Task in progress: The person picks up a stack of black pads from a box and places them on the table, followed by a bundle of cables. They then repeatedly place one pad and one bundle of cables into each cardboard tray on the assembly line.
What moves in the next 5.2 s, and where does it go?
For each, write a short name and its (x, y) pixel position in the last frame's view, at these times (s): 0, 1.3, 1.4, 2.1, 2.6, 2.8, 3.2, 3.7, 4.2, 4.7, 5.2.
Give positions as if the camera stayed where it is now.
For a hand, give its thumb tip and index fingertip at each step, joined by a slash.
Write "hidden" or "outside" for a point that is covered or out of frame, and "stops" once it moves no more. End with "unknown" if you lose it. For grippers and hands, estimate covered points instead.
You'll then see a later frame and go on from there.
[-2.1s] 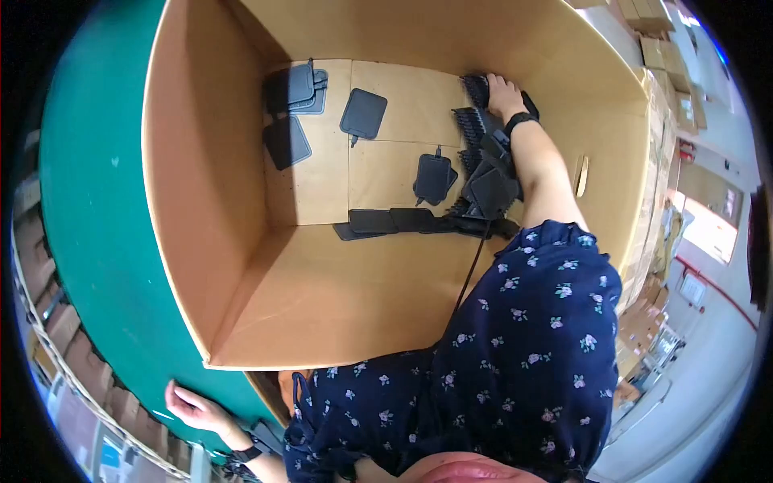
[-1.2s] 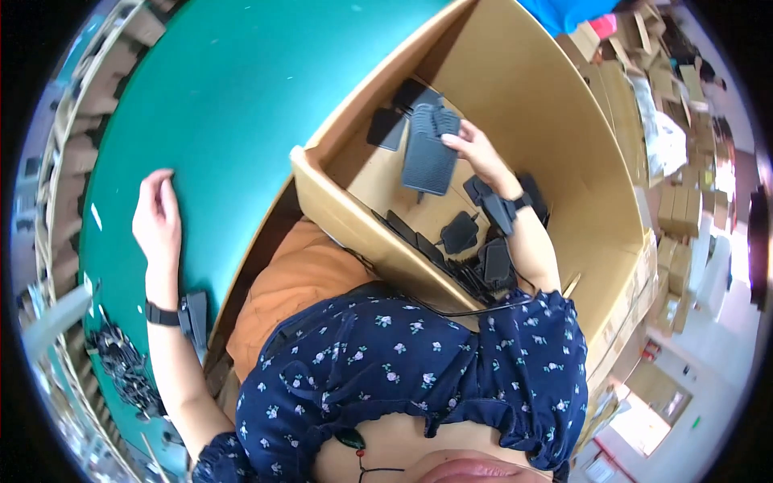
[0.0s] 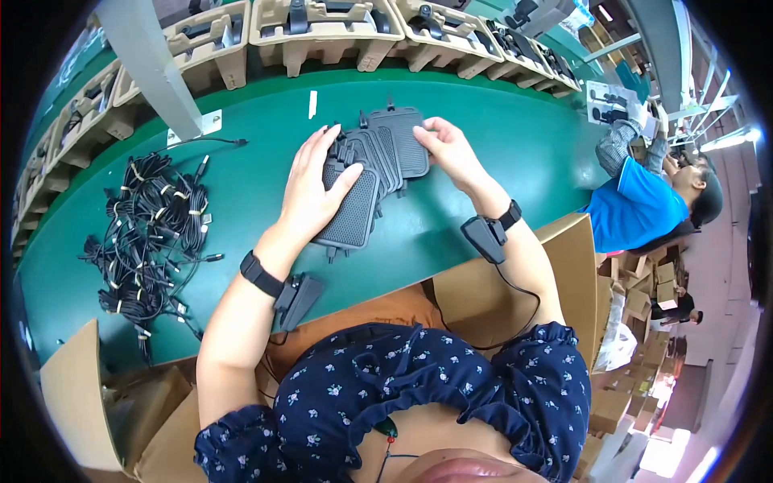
stack of black mesh pads: (360, 181) (349, 193) (354, 193) (361, 210) (356, 187) (323, 195) stops
black mesh pad: (408, 139) (486, 29) (492, 30) (482, 32) stops
coiled black cable: hidden hidden hidden (181, 207) (156, 152) (269, 54) (310, 125) (324, 147) (475, 28) (458, 22) hidden
left hand: (359, 172)/(337, 130) (345, 175)/(327, 135) (347, 174)/(329, 134) (337, 151)/(324, 124) (322, 151)/(322, 129) (310, 166)/(312, 140) (294, 125)/(316, 112) (310, 150)/(303, 128) (278, 144)/(272, 134) (275, 146)/(268, 138) (287, 143)/(285, 139)
right hand: (416, 131)/(416, 135) (490, 21)/(499, 18) (491, 22)/(502, 20) (202, 190)/(180, 192) (164, 164)/(147, 142) (277, 66)/(254, 42) (325, 143)/(305, 96) (356, 156)/(328, 111) (475, 19)/(483, 18) (458, 18)/(465, 24) (472, 25)/(485, 27)

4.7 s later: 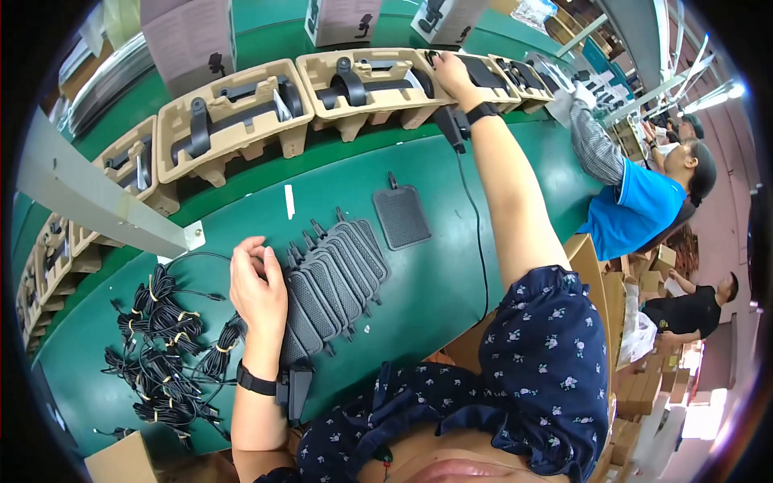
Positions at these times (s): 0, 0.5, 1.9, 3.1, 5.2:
left hand: (270, 252)/(261, 244) (281, 247)/(278, 243) (251, 248)/(250, 244) (275, 244)/(272, 237) (255, 244)/(283, 237)
right hand: (432, 55)/(441, 60) (449, 60)/(462, 58) (459, 35)/(457, 29) (293, 142)/(281, 126) (279, 255)/(288, 219)

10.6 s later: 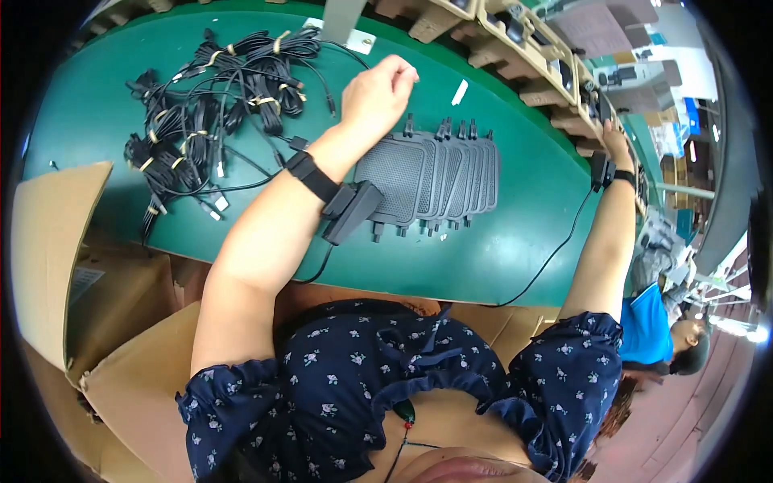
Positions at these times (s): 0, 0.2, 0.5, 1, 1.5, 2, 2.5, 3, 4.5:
coiled black cable: (287, 46) (287, 46) (287, 46) (342, 35) (504, 74) (426, 90) (608, 93) (574, 75) hidden
left hand: (415, 72)/(413, 78) (401, 72)/(397, 76) (408, 75)/(399, 63) (431, 94)/(424, 68) (430, 74)/(443, 85) (434, 103)/(438, 90) (391, 87)/(398, 78) (386, 88)/(394, 81) unknown
right hand: (601, 123)/(607, 122) (567, 68)/(572, 61) (308, 39)/(297, 23) (344, 47)/(352, 32) (521, 62)/(493, 54) (457, 108)/(451, 75) (610, 89)/(614, 98) (577, 74)/(580, 82) (385, 196)/(394, 118)

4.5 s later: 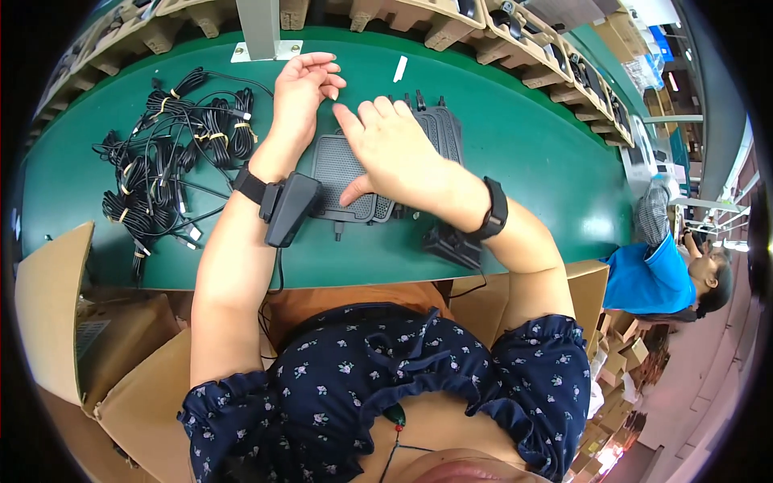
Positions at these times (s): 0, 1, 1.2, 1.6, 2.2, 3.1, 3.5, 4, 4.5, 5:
black mesh pad: (342, 178) (556, 43) (553, 49) hidden hidden hidden hidden hidden hidden hidden
coiled black cable: (242, 127) (242, 127) (242, 127) (242, 127) (247, 118) (373, 71) (544, 35) (555, 45) (539, 30) hidden
right hand: (354, 196)/(349, 117) (574, 31)/(572, 27) (555, 41)/(556, 31) (333, 66)/(296, 60) (267, 111)/(247, 97) (391, 86)/(385, 50) (544, 42)/(553, 27) (555, 39)/(561, 37) (543, 32)/(554, 38) (554, 44)/(559, 46)

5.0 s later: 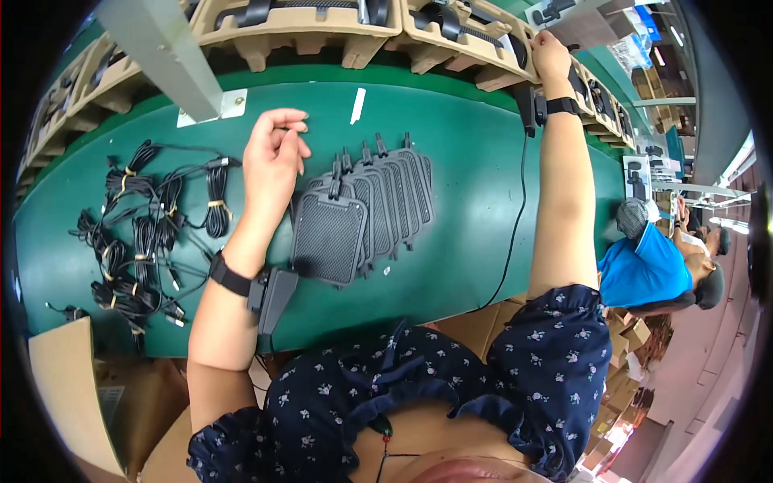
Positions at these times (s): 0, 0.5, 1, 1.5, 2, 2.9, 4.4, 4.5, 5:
black mesh pad: (329, 239) (329, 239) (327, 240) (549, 28) (517, 34) (556, 60) stops
coiled black cable: (217, 202) (217, 202) (217, 202) (217, 202) (217, 202) (191, 204) (499, 34) hidden hidden
left hand: (295, 132)/(303, 116) (285, 125)/(294, 110) (295, 130)/(306, 114) (294, 133)/(305, 123) (300, 134)/(310, 122) (316, 119)/(316, 112) (298, 130)/(303, 116) stops
right hand: (533, 39)/(538, 39) (364, 265)/(313, 213) (365, 250)/(322, 244) (559, 30)/(562, 24) (530, 34)/(536, 24) (206, 198)/(199, 185) (494, 21)/(509, 24) (491, 17)/(511, 20) (498, 29)/(504, 28)

